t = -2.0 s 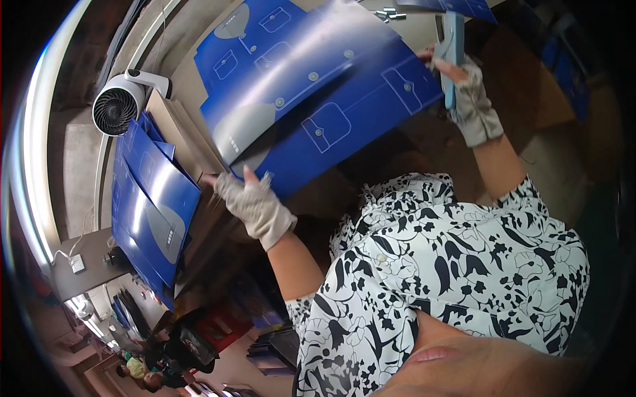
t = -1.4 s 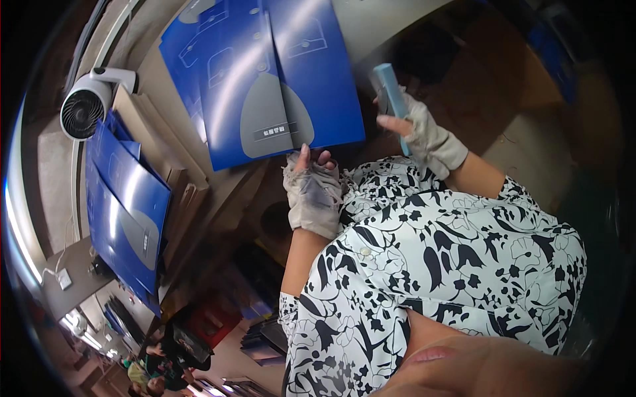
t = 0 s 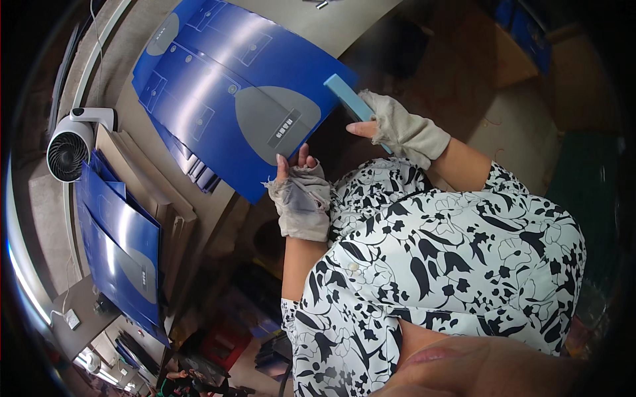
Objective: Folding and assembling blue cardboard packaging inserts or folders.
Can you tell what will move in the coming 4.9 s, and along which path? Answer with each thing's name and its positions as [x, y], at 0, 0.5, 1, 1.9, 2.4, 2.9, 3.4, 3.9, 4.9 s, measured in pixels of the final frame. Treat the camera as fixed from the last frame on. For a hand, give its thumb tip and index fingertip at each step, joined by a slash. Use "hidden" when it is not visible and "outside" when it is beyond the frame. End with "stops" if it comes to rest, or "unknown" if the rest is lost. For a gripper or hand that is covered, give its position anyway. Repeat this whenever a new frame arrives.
light blue stapler: [352, 102] [347, 84] [310, 159] [323, 162] [336, 153] [341, 136] [346, 140] [367, 119] [359, 109]
blue jacket-print cardboard folder: [243, 94] [239, 94] [246, 89] [102, 245] [123, 230] stops
blue jacket-print cardboard folder: [159, 45] [159, 45] [159, 45] [159, 45] [159, 45] [159, 45] [207, 70] [245, 92] [257, 96]
left hand: [274, 157]/[284, 147] [243, 186]/[256, 174] [270, 174]/[269, 172] [135, 327]/[122, 326] [229, 145]/[187, 109] [272, 177]/[266, 130] [258, 132]/[227, 82] [295, 151]/[292, 120] [270, 185]/[242, 176]
right hand: [348, 132]/[351, 110] [352, 115]/[348, 94] [323, 184]/[322, 161] [336, 189]/[336, 169] [349, 181]/[333, 163] [346, 161]/[336, 148] [356, 172]/[344, 149] [374, 152]/[370, 126] [363, 129]/[361, 119]

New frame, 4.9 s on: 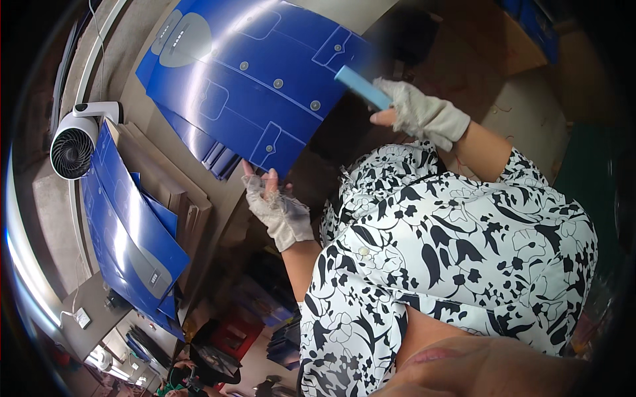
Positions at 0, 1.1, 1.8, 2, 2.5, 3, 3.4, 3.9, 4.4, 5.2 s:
light blue stapler: [364, 89] [389, 107] [438, 17] [409, 37] [353, 113] [352, 100] [353, 91] [326, 146] [341, 138] [345, 131]
blue jacket-print cardboard folder: [256, 79] [257, 77] [251, 78] [206, 102] [231, 96] [235, 94] [241, 79] [239, 85] [132, 163] [118, 242]
left hand: [273, 170]/[245, 162] [203, 142]/[182, 140] [178, 152]/[171, 148] [209, 176]/[204, 167] [276, 141]/[281, 135] [275, 146]/[289, 134] [264, 162]/[265, 161] [273, 146]/[277, 135] [121, 254]/[113, 245] [130, 188]/[108, 194]
right hand: [369, 110]/[366, 100] [390, 131]/[377, 125] [427, 8]/[411, 5] [396, 48]/[386, 38] [356, 148]/[355, 117] [361, 134]/[356, 107] [354, 123]/[351, 103] [343, 170]/[343, 150] [355, 170]/[345, 148] [353, 163]/[356, 142]

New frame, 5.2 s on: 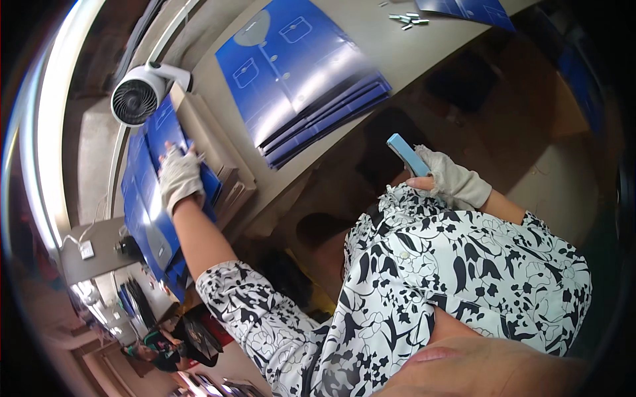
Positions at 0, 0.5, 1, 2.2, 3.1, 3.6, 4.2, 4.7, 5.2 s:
light blue stapler: [408, 157] [408, 160] [429, 146] [383, 166] [468, 120] [442, 118] [420, 135] [440, 120] [394, 158]
blue jacket-print cardboard folder: [164, 189] [170, 177] stops
blue jacket-print cardboard folder: [288, 74] [293, 72] [329, 96] [332, 88] [351, 105] [319, 83] [336, 85] [339, 86] [334, 84]
left hand: [193, 144]/[167, 142] [339, 123]/[307, 82] [358, 160]/[361, 125] [340, 173]/[305, 161] [251, 122]/[224, 120] [313, 153]/[313, 146] [367, 135]/[369, 128] [321, 164]/[325, 165] [363, 158]/[363, 156]
right hand: [409, 187]/[415, 169] [415, 189]/[411, 168] [429, 178]/[426, 155] [393, 197]/[396, 177] [463, 132]/[454, 127] [429, 140]/[430, 122] [412, 166]/[417, 148] [429, 141]/[427, 122] [396, 187]/[403, 169]

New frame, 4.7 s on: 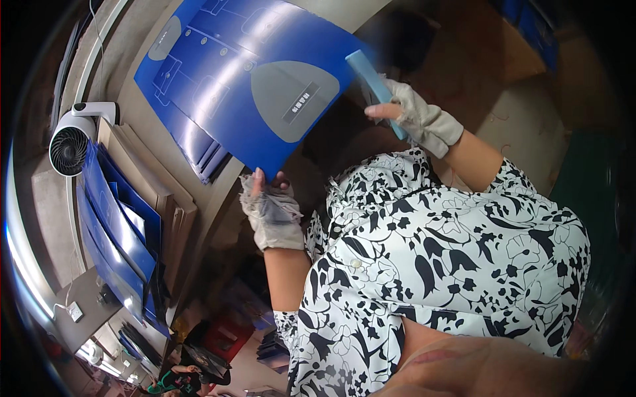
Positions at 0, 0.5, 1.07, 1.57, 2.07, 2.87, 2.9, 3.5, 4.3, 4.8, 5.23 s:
light blue stapler: [375, 89] [331, 142] [347, 146] [340, 159] [341, 144] [334, 140] [332, 140] [329, 144] [334, 151] [351, 128] [362, 96]
blue jacket-print cardboard folder: [256, 79] [252, 78] [223, 89] [73, 224] [115, 234] stops
blue jacket-print cardboard folder: [161, 48] [161, 48] [161, 48] [161, 48] [161, 48] [242, 70] [246, 71] [252, 87] [252, 92] [232, 113] [232, 119]
left hand: [254, 169]/[259, 168] [296, 151]/[297, 148] [247, 153]/[239, 157] [117, 313]/[99, 308] [102, 283]/[91, 292] [265, 131]/[242, 99] [266, 135]/[246, 101] [262, 130]/[249, 105] [268, 130]/[259, 102] [284, 138]/[274, 107] [305, 128]/[285, 99]
right hand: [366, 115]/[361, 94] [339, 174]/[344, 151] [359, 181]/[349, 158] [356, 188]/[347, 164] [351, 173]/[349, 148] [345, 168]/[344, 146] [344, 167]/[343, 145] [340, 176]/[344, 156] [348, 180]/[352, 161] [357, 159]/[357, 134] [362, 117]/[356, 104]

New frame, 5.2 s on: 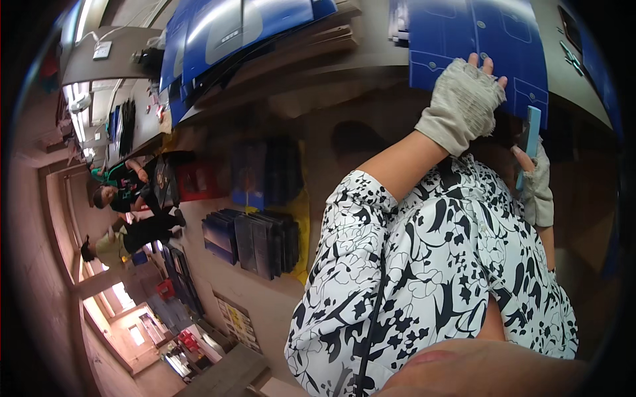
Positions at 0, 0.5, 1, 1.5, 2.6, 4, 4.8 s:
light blue stapler: [531, 139] [546, 144] [534, 138] [541, 124] [525, 122] [519, 128] [531, 141]
blue jacket-print cardboard folder: [479, 45] [489, 35] [502, 36] [498, 34] [488, 10] [495, 28] [508, 31]
left hand: [492, 108]/[502, 78] [506, 112]/[515, 79] [497, 105]/[515, 81] [422, 58]/[414, 52] [491, 100]/[490, 91] [476, 93]/[469, 89] [487, 98]/[481, 99]
right hand: [518, 149]/[521, 137] [532, 149]/[537, 134] [518, 146]/[524, 139] [527, 140]/[536, 130] [513, 135]/[513, 123] [502, 148]/[515, 135] [514, 161]/[517, 147]

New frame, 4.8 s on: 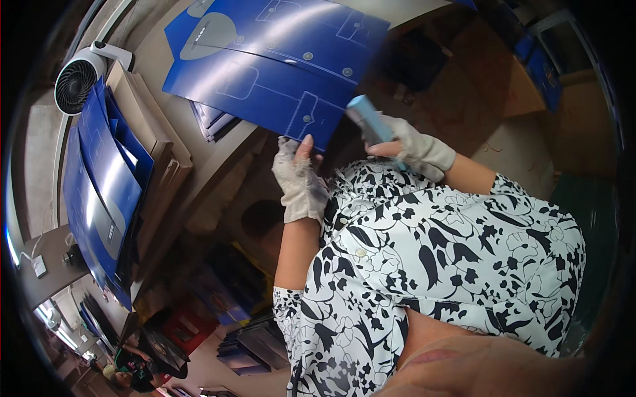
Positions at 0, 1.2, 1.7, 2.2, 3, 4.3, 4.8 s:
light blue stapler: [372, 122] [428, 74] [369, 110] [363, 102] [328, 138] [353, 136] [375, 121]
blue jacket-print cardboard folder: [278, 65] [246, 52] [262, 67] [275, 65] [274, 58] [99, 171] [106, 174]
blue jacket-print cardboard folder: [184, 25] [184, 25] [184, 25] [184, 25] [184, 25] [184, 25] [254, 64]
left hand: [308, 133]/[306, 138] [239, 139]/[222, 133] [264, 119]/[283, 112] [291, 123]/[306, 120] [299, 143]/[293, 134] [80, 202]/[61, 204] [295, 116]/[273, 78]
right hand: [370, 153]/[366, 137] [418, 69]/[407, 66] [363, 140]/[364, 120] [359, 127]/[368, 120] [334, 163]/[338, 146] [364, 170]/[361, 146] [369, 150]/[367, 125]

